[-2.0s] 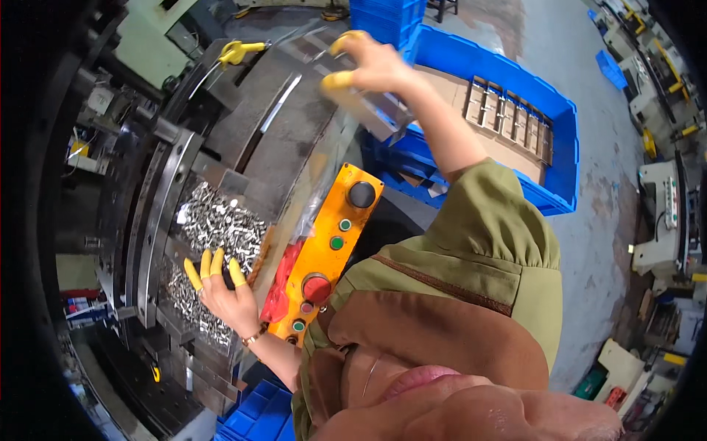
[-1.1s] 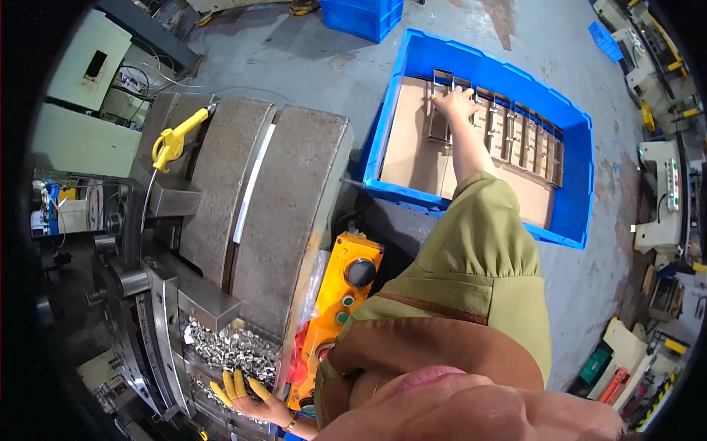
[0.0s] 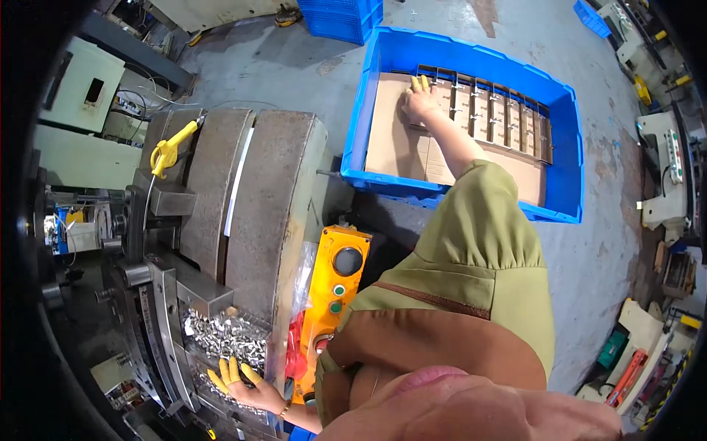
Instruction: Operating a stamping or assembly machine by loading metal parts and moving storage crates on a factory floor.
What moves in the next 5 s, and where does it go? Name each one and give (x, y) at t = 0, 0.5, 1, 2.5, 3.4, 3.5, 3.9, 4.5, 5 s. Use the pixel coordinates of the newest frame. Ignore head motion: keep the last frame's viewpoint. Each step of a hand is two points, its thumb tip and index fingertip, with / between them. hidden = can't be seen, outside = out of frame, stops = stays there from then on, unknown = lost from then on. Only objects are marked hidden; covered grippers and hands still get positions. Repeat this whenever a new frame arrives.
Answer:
bunch of studded metal brackets: (434, 101) (420, 105) stops
small steel rivet: hidden hidden hidden (209, 421) (120, 332) (121, 334) (125, 333) hidden hidden
small steel rivet: hidden hidden (208, 332) (116, 321) hidden hidden hidden hidden hidden
left hand: (243, 368)/(234, 359) (237, 378)/(222, 376) (244, 379)/(236, 378) (211, 428)/(198, 418) (122, 341)/(121, 335) (122, 343)/(121, 338) (123, 342)/(120, 335) (134, 350)/(126, 342) (130, 367)/(118, 362)
right hand: (408, 105)/(412, 92) (361, 186)/(355, 176) (212, 327)/(204, 329) (117, 320)/(109, 322) (282, 244)/(266, 244) (276, 247)/(262, 247) (275, 241)/(262, 240) (275, 228)/(261, 226) (271, 229)/(258, 226)

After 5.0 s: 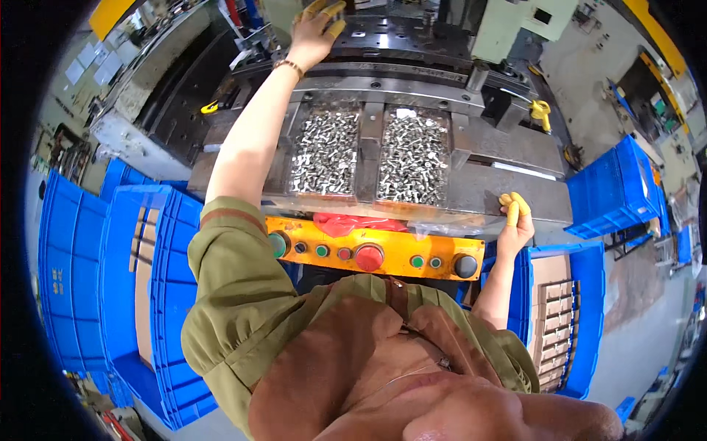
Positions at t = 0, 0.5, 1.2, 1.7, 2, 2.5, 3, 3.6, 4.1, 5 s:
flat steel strip with bent ends: hidden (239, 175) (249, 113) (320, 50) (375, 23) (382, 18) (386, 25) stops
left hand: (338, 22)/(341, 7) (217, 153)/(211, 157) (242, 115)/(255, 108) (344, 80)/(354, 65) (314, 60)/(316, 49) (325, 12)/(330, 1) (336, 22)/(333, 26) (343, 27)/(334, 36) (227, 143)/(211, 120) (274, 241)/(268, 235)
right hand: (513, 205)/(514, 195) (516, 202)/(516, 192) (401, 171)/(400, 132) (392, 120)/(386, 92) (447, 30)/(443, 9) (438, 30)/(437, 14) (438, 35)/(436, 31) (433, 40)/(435, 36) (518, 184)/(517, 170) (461, 260)/(482, 244)

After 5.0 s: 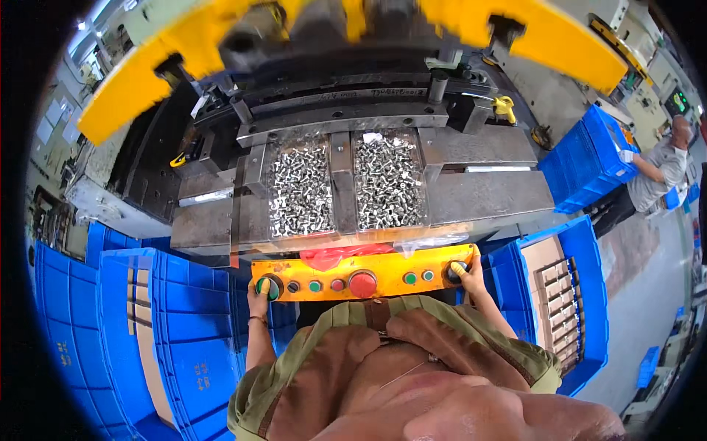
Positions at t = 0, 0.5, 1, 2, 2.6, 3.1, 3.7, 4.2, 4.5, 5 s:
flat steel strip with bent ends: (335, 52) (335, 52) (335, 52) (335, 52) (336, 52) (350, 83) (475, 169) (438, 189) stops
left hand: (266, 283)/(259, 278) (228, 275)/(217, 267) (239, 196)/(226, 178) (184, 208)/(165, 197) (285, 59)/(275, 67) (275, 89)/(266, 63) (312, 196)/(309, 184) (307, 193)/(308, 183) (295, 185)/(297, 173) (289, 186)/(292, 169)
right hand: (453, 266)/(470, 246) (474, 245)/(471, 233) (412, 69)/(413, 55) (392, 49)/(402, 44) (384, 44)/(399, 53) (433, 116)/(436, 85) (483, 217)/(496, 200) (436, 170)/(433, 163) (408, 163)/(402, 156) (398, 172)/(394, 167)

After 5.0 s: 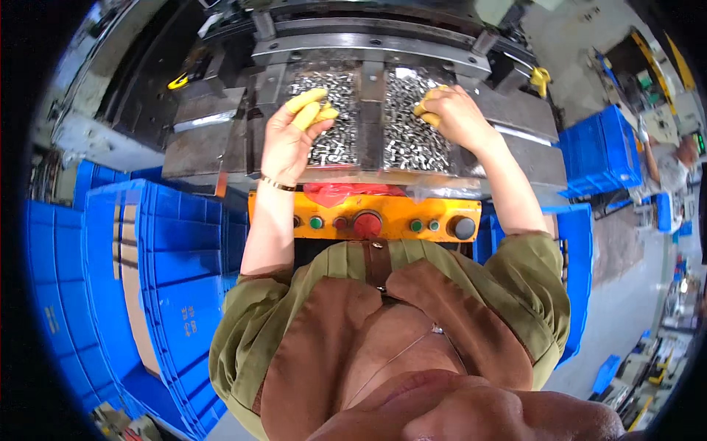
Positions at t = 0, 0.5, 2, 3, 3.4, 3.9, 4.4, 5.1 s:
flat steel strip with bent ends: hidden hidden (227, 144) (232, 139) (226, 139) (258, 82) outside outside
small steel rivet: (324, 103) (328, 113) (314, 79) outside outside hidden hidden hidden
small steel rivet: (420, 111) outside hidden hidden hidden hidden hidden hidden
left hand: (310, 110)/(314, 92) (319, 112)/(325, 99) (300, 102)/(309, 82) (218, 182)/(213, 175) (207, 184)/(204, 179) (191, 144)/(192, 133) outside outside
right hand: (427, 115)/(424, 108) outside (338, 87)/(331, 76) outside outside (335, 56)/(320, 4) outside outside

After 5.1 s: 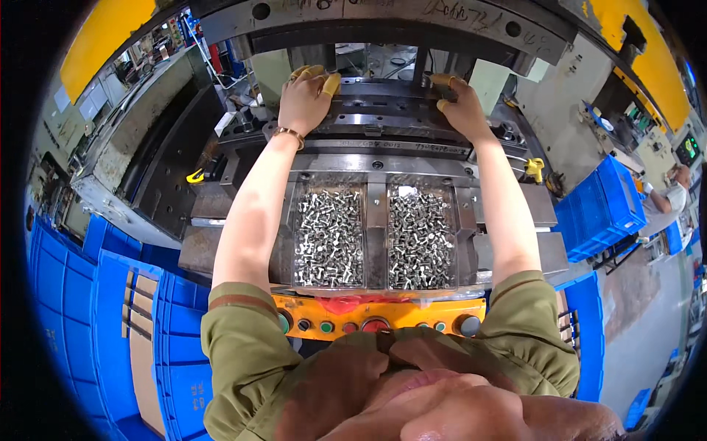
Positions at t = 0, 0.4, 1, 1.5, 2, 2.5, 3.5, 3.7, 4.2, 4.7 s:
left hand: (329, 80)/(327, 83) (332, 91)/(327, 93) (332, 90)/(319, 96) (321, 88)/(313, 92) (328, 98)/(330, 84) (224, 312)/(207, 299) (285, 319)/(269, 305) (282, 317)/(269, 305) (257, 221)/(247, 198) (314, 104)/(310, 99)
right hand: (437, 100)/(433, 81) (428, 102)/(428, 91) (418, 104)/(421, 99) (407, 106)/(414, 106) (409, 94)/(416, 85) (538, 279)/(535, 268) (466, 319)/(484, 302) (467, 319)/(483, 302) (485, 189)/(482, 171) (431, 98)/(447, 95)

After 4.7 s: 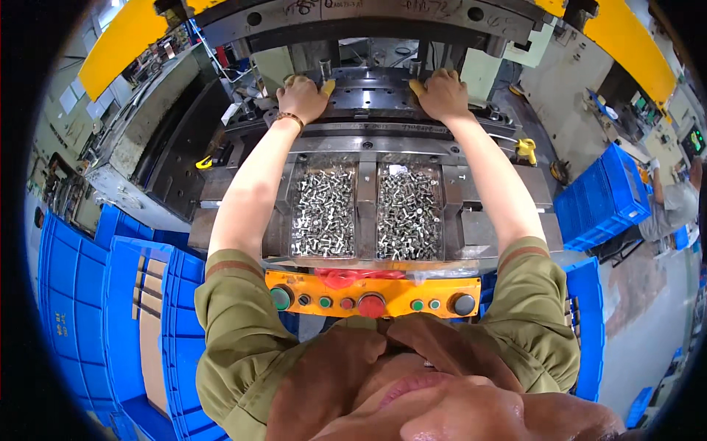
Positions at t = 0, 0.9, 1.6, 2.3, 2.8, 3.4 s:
flat steel strip with bent ends: (372, 79) (411, 209) (516, 215) (483, 203) (481, 204) (477, 204)
small steel rivet: hidden hidden hidden hidden (416, 205) (405, 141)
left hand: (312, 93)/(308, 89) (346, 233)/(344, 236) (368, 245)/(364, 209) (334, 226)/(338, 216) (329, 214)/(334, 205) (332, 213)/(336, 199)
right hand: (419, 83)/(435, 80) (444, 218)/(441, 203) (524, 215)/(516, 221) (489, 199)/(488, 200) (423, 202)/(422, 199) (411, 147)/(411, 142)

